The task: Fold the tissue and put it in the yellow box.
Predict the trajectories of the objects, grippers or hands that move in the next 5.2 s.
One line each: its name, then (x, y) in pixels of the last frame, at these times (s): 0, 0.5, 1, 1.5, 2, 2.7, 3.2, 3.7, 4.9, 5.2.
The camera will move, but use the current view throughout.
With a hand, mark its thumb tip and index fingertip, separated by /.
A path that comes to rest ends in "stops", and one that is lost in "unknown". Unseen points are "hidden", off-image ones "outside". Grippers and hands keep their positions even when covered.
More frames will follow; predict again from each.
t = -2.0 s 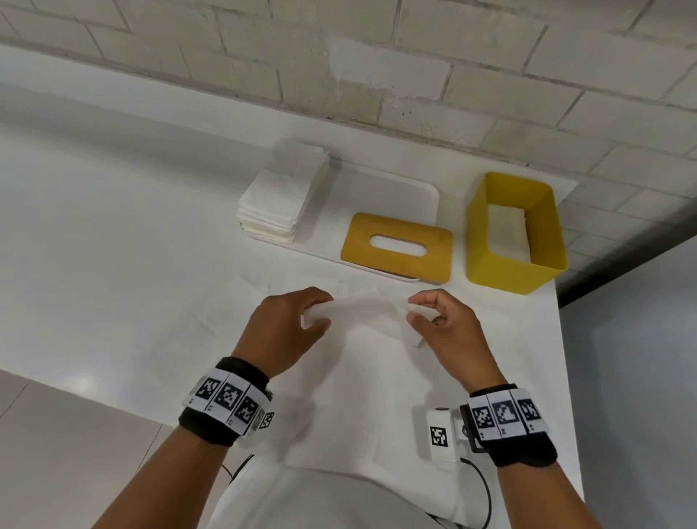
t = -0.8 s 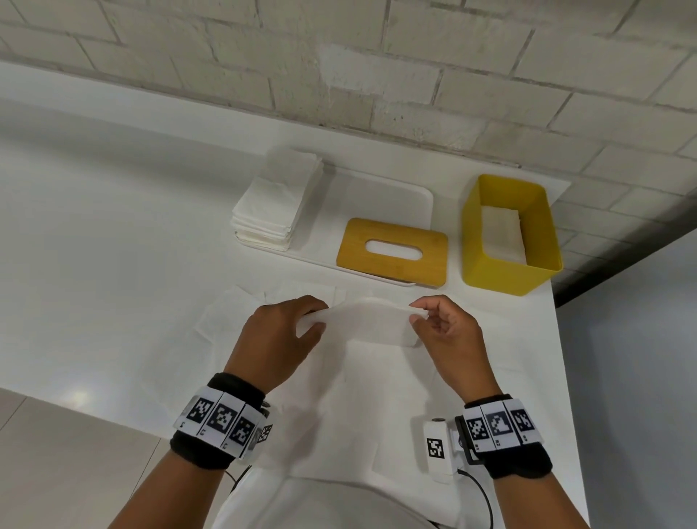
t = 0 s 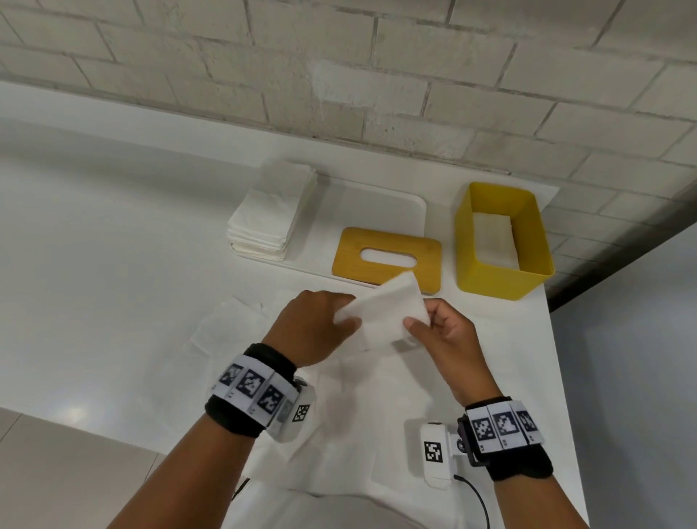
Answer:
white folded tissue: (383, 313) (376, 285) (377, 304) (363, 291) (360, 285) (501, 253) (513, 231) (504, 228) (494, 239) (494, 239)
left hand: (357, 315)/(353, 321) (363, 292)/(364, 281) (362, 311)/(358, 301) (360, 307)/(357, 308) (361, 293)/(368, 282) (279, 335)/(292, 326) (269, 350)/(280, 341) (267, 354)/(277, 344) (284, 366)/(298, 357) (282, 370)/(296, 360)
right hand: (407, 321)/(408, 313) (391, 278)/(388, 263) (390, 301)/(385, 285) (389, 312)/(386, 298) (400, 311)/(400, 287) (513, 287)/(525, 266) (519, 253)/(527, 243) (520, 245)/(512, 244) (524, 256)/(518, 243) (503, 240)/(507, 251)

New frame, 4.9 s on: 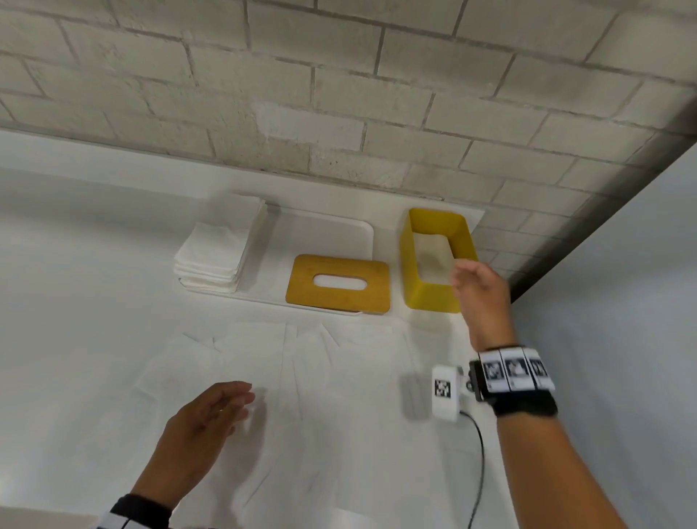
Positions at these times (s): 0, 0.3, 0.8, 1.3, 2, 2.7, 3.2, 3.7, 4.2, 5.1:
white folded tissue: hidden hidden hidden hidden (360, 389) (297, 363) (250, 351) (183, 416) (172, 422) (218, 387)
left hand: (239, 400)/(253, 390) (237, 405)/(251, 393) (236, 407)/(249, 394) (248, 403)/(261, 391) (279, 409)/(290, 398) (270, 352)/(236, 382) (217, 340)/(204, 359) (157, 386)/(172, 391) (152, 404)/(164, 408) (168, 350)/(202, 355)
right hand: (456, 274)/(450, 262) (440, 260)/(444, 270) (444, 268)/(445, 278) (374, 287)/(371, 293) (368, 366)/(379, 335) (317, 343)/(309, 326) (270, 346)/(267, 339) (281, 364)/(286, 361) (257, 362)/(272, 331) (234, 349)/(228, 338)

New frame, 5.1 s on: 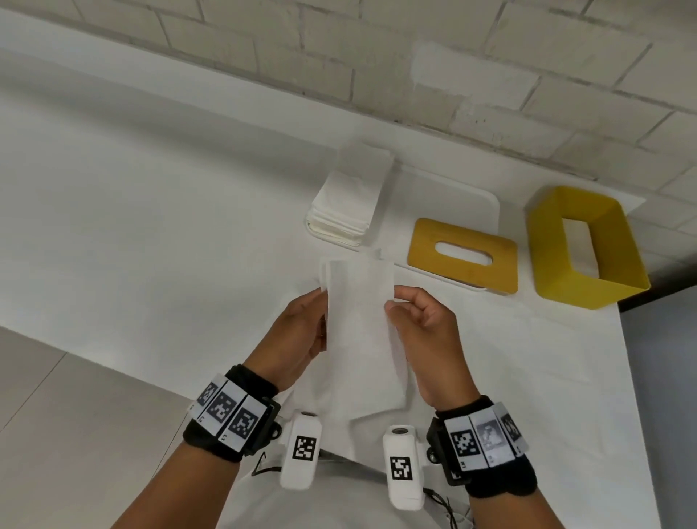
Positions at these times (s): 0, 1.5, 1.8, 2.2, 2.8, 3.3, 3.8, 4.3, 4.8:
white folded tissue: (360, 336) (312, 314) (307, 314) (317, 308) (378, 264) (395, 298) (392, 270) (392, 274) (408, 287)
white folded tissue: hidden (383, 344) (383, 344) (427, 309) (449, 313) (460, 314) (448, 315) (428, 291) (425, 291)
left hand: (329, 293)/(357, 303) (287, 289)/(305, 292) (281, 290)/(301, 295) (295, 279)/(313, 284) (369, 252)/(363, 287) (395, 259)/(388, 292) (388, 253)/(393, 281) (392, 254)/(381, 293) (383, 261)/(413, 257)
right hand: (389, 304)/(385, 292) (400, 329)/(417, 310) (390, 335)/(399, 317) (468, 289)/(461, 295) (455, 271)/(450, 281) (443, 259)/(443, 265) (448, 270)/(437, 270) (447, 256)/(448, 260) (444, 254)/(441, 247)

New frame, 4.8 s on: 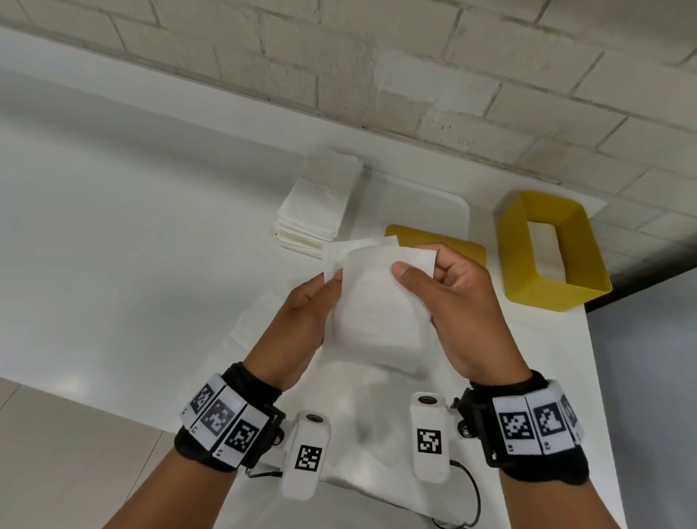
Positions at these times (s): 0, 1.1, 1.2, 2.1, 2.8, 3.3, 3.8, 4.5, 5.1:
white folded tissue: (370, 300) (260, 300) (267, 304) (433, 337) (459, 333) (459, 335) (442, 359) (461, 362) (478, 324)
left hand: (341, 275)/(372, 271) (233, 284)/(249, 280) (241, 290)/(259, 288) (419, 278)/(430, 280) (446, 288)/(466, 294) (423, 346)/(420, 334) (388, 356)/(394, 350) (433, 361)/(437, 323) (465, 315)/(469, 303)
right hand: (401, 268)/(399, 260) (387, 357)/(416, 329) (386, 357)/(414, 327) (461, 306)/(459, 273) (490, 308)/(500, 285) (501, 325)/(512, 324) (479, 369)/(482, 365) (483, 373)/(487, 363) (511, 337)/(512, 327)

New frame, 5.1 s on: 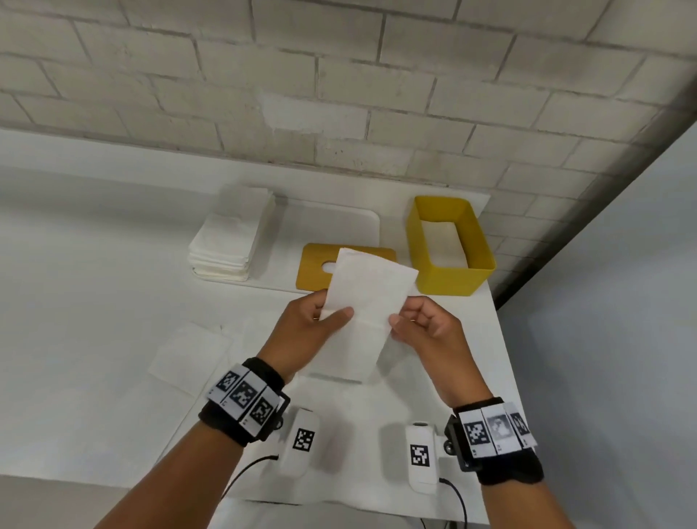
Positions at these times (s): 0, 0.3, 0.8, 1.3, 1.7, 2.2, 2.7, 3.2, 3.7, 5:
white folded tissue: (364, 313) (366, 279) (349, 295) (397, 270) (457, 230) (452, 229) (445, 230) (442, 243) stops
white folded tissue: hidden hidden hidden hidden hidden hidden hidden (390, 363) (380, 371) (315, 343)
left hand: (350, 307)/(355, 296) (343, 287)/(352, 281) (339, 304)/(344, 305) (325, 301)/(334, 292) (270, 342)/(283, 334) (249, 358)/(260, 351) (250, 354)/(263, 348) (261, 377)/(275, 370) (274, 378)/(287, 371) (297, 308)/(305, 318)
right hand: (395, 319)/(393, 310) (390, 285)/(381, 277) (378, 324)/(376, 312) (427, 300)/(425, 284) (461, 249)/(467, 235) (450, 248)/(457, 234) (457, 237)/(459, 234) (419, 336)/(419, 326) (392, 361)/(405, 334) (371, 460)/(371, 437)

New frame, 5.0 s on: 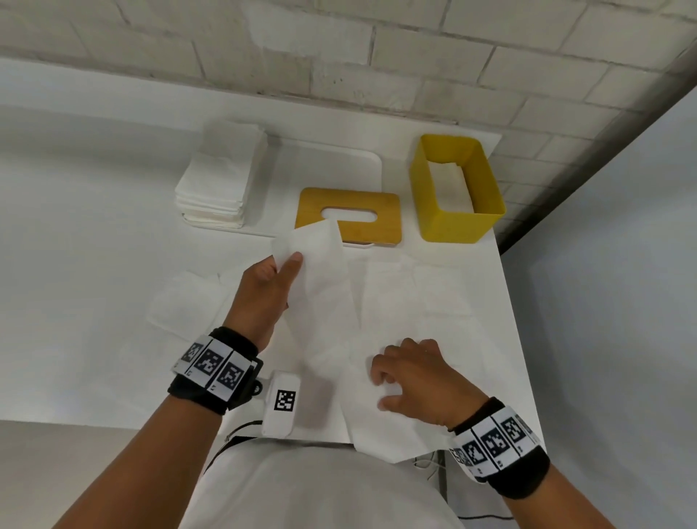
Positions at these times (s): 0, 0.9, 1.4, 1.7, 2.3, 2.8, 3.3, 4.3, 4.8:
white folded tissue: (319, 289) (350, 236) (373, 274) (378, 263) (386, 267) (357, 262) (313, 270) (332, 277) (372, 288)
white folded tissue: (376, 409) (389, 281) (376, 285) (377, 267) hidden hidden hidden hidden hidden
white folded tissue: hidden hidden hidden hidden hidden hidden (442, 304) (417, 265) (384, 293)
left hand: (299, 254)/(308, 265) (333, 228)/(352, 238) (342, 237)/(371, 237) (327, 215)/(375, 222) (362, 252)/(380, 246) (332, 239)/(347, 239) (292, 250)/(308, 246) (317, 252)/(333, 251) (334, 227)/(370, 237)
right hand: (376, 400)/(376, 379) (423, 260)/(416, 230) (407, 255)/(414, 226) (416, 247)/(423, 223) (419, 250)/(424, 230) (402, 290)/(400, 268) (419, 318)/(446, 291) (435, 265)/(429, 231) (396, 282)/(392, 245)

